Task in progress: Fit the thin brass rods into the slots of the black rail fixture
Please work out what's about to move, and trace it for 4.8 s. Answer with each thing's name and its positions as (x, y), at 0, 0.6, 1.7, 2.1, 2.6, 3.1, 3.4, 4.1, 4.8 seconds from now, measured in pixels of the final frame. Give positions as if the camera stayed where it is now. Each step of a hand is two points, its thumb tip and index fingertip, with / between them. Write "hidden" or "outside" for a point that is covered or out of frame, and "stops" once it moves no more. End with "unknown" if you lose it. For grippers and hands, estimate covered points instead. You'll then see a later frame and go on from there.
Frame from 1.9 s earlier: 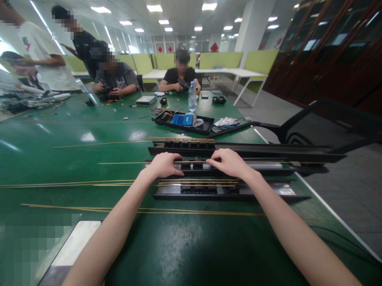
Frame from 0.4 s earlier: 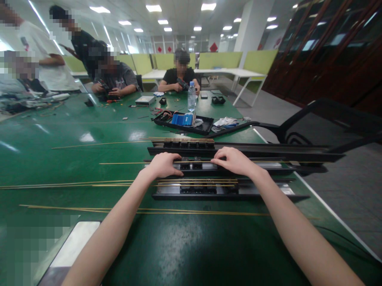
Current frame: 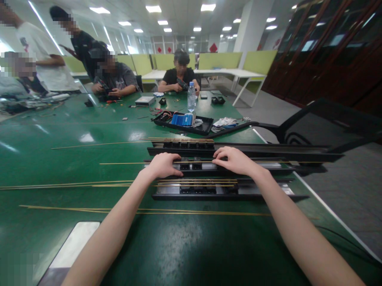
right hand: (213, 161)/(216, 165) (215, 160)/(215, 163) (199, 161)/(202, 165) (198, 161)/(202, 164) (198, 161)/(202, 165) (199, 161)/(203, 165) (200, 161)/(204, 164) (202, 161)/(207, 164) (207, 161)/(210, 164)

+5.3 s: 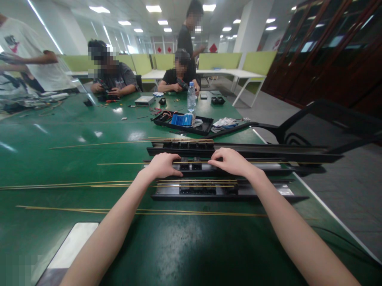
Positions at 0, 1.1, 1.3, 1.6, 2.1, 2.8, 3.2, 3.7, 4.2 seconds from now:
right hand: (209, 161)/(213, 165) (218, 162)/(216, 164) (214, 159)/(214, 162) (199, 161)/(202, 165) (198, 161)/(202, 166) (198, 161)/(202, 166) (199, 162)/(204, 166) stops

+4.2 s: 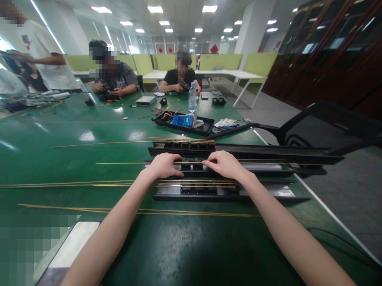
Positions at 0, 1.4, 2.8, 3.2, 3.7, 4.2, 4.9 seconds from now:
right hand: (203, 162)/(208, 166) (208, 163)/(212, 165) (213, 162)/(216, 167) (215, 162)/(217, 166) (199, 162)/(202, 166) stops

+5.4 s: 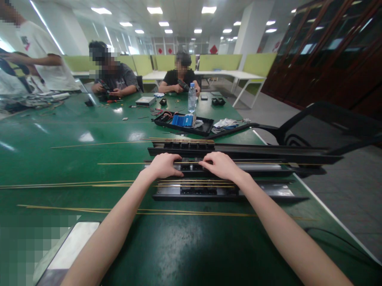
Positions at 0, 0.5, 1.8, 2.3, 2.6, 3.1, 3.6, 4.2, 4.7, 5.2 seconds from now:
right hand: (200, 162)/(204, 166) (202, 162)/(206, 166) (206, 162)/(209, 166) (207, 162)/(210, 166) (207, 162)/(211, 166) (210, 162)/(213, 166) (213, 162)/(216, 166) (217, 163)/(217, 166) (206, 160)/(209, 165) (199, 161)/(204, 167)

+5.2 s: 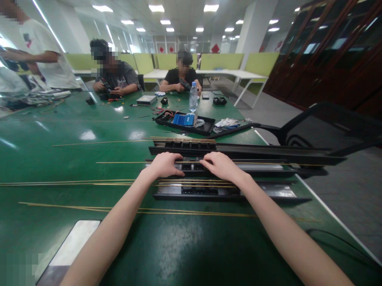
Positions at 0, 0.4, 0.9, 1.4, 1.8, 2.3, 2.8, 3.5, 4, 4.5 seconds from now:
right hand: (200, 161)/(206, 167) (201, 161)/(206, 166) (200, 162)/(205, 165) (202, 162)/(207, 166) (204, 162)/(208, 166) (206, 162)/(210, 166) (208, 162)/(212, 166) (212, 162)/(216, 166) (215, 162)/(218, 166) (216, 162)/(219, 167)

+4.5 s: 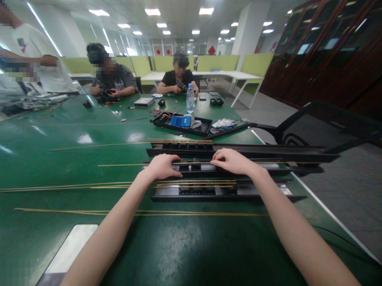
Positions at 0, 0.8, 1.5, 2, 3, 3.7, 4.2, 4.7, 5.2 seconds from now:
right hand: (212, 162)/(215, 167) (211, 162)/(213, 165) (196, 162)/(200, 166) (199, 161)/(204, 164) (197, 162)/(204, 167) (200, 161)/(208, 166) (204, 161)/(210, 167) (206, 160)/(212, 166) (209, 161)/(214, 166)

